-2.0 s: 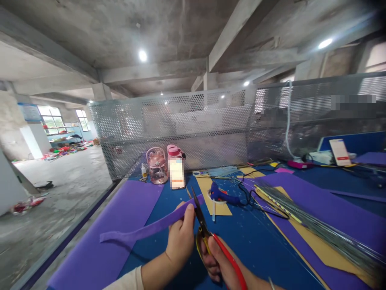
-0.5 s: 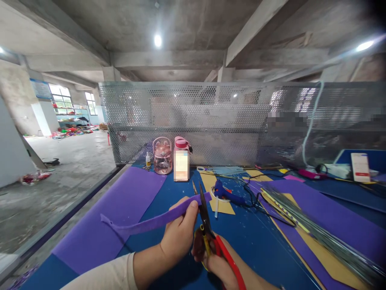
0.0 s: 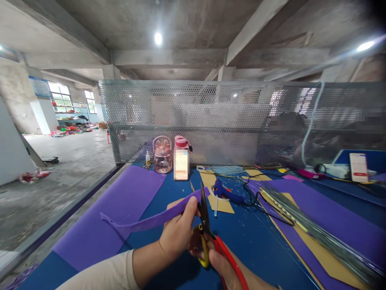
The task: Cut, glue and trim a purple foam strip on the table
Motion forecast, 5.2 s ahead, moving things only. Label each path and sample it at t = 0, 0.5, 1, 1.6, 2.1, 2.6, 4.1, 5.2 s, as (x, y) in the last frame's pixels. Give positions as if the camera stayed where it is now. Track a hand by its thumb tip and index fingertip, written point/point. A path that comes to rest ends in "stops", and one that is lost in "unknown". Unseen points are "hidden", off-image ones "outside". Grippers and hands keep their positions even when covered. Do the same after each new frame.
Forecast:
purple foam strip: (155, 220) (156, 218) (155, 233) (163, 234) (167, 238) (144, 216) (142, 221) (151, 230)
red and yellow handled scissors: (207, 234) (208, 232) (208, 231) (229, 218) (240, 221) (228, 215) (230, 220) (224, 222)
left hand: (192, 195)/(196, 217) (198, 199)/(196, 225) (193, 199)/(192, 212) (196, 204)/(195, 204) (208, 232)/(200, 221) (191, 213)/(191, 234) (193, 223)/(192, 242) (202, 230)/(202, 242)

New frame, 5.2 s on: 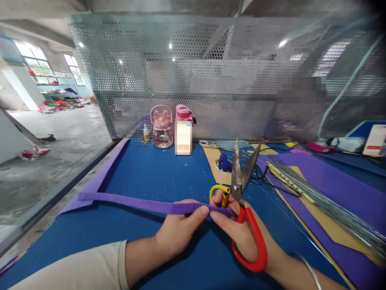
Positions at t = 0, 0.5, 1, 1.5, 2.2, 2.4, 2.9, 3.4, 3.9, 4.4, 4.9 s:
purple foam strip: (154, 206) (167, 202) (161, 207) (162, 201) (159, 200) (159, 198) (158, 197) (154, 191) (149, 195) stops
red and yellow handled scissors: (238, 198) (233, 193) (239, 192) (236, 195) (235, 195) (240, 191) (236, 191) (255, 204) (283, 230) (281, 199) (257, 207)
left hand: (211, 207)/(209, 216) (180, 200)/(178, 173) (206, 200)/(205, 218) (209, 201)/(205, 217) (208, 200)/(204, 216) (208, 201)/(205, 218) (207, 200)/(205, 215) (204, 197)/(202, 206) (196, 191)/(194, 200) (206, 200)/(202, 207) (209, 202)/(206, 214)
right hand: (211, 209)/(214, 206) (209, 202)/(213, 199) (212, 202)/(215, 197) (212, 204)/(214, 200) (212, 203)/(214, 200) (214, 199)/(218, 196) (213, 200)/(217, 197) (229, 212)/(236, 208) (247, 236)/(256, 231) (252, 195)/(260, 200) (236, 205)/(240, 205)

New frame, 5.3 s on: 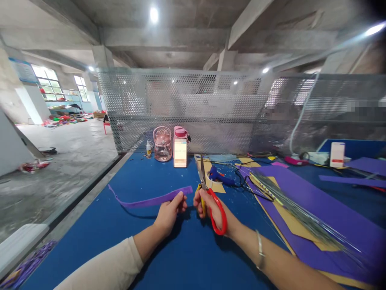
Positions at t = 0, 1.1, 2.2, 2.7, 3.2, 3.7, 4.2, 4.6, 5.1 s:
purple foam strip: (150, 202) (152, 202) (152, 204) (155, 197) (154, 191) (161, 192) (161, 196) stops
red and yellow handled scissors: (206, 193) (208, 201) (212, 201) (215, 196) (197, 204) (198, 207) stops
left hand: (184, 192)/(188, 202) (188, 196)/(190, 210) (186, 195)/(188, 208) (188, 183)/(193, 195) (182, 175)/(188, 185) (186, 181)/(190, 195) (191, 184)/(193, 203) (190, 184)/(192, 202) (188, 182)/(191, 201)
right hand: (202, 191)/(197, 205) (201, 204)/(198, 208) (203, 203)/(200, 207) (204, 197)/(200, 201) (195, 209)/(187, 211) (196, 213)/(191, 220) (198, 214)/(194, 226) (202, 213)/(192, 224) (199, 216)/(191, 225)

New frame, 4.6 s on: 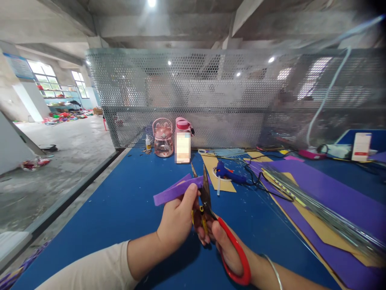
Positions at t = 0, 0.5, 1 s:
purple foam strip: (160, 198) (160, 198) (166, 206)
red and yellow handled scissors: (209, 213) (208, 214) (234, 194)
left hand: (197, 183)/(200, 206) (194, 182)/(198, 204) (204, 196)/(204, 219)
right hand: (213, 221)/(200, 232) (210, 225)/(198, 233) (215, 196)/(211, 200)

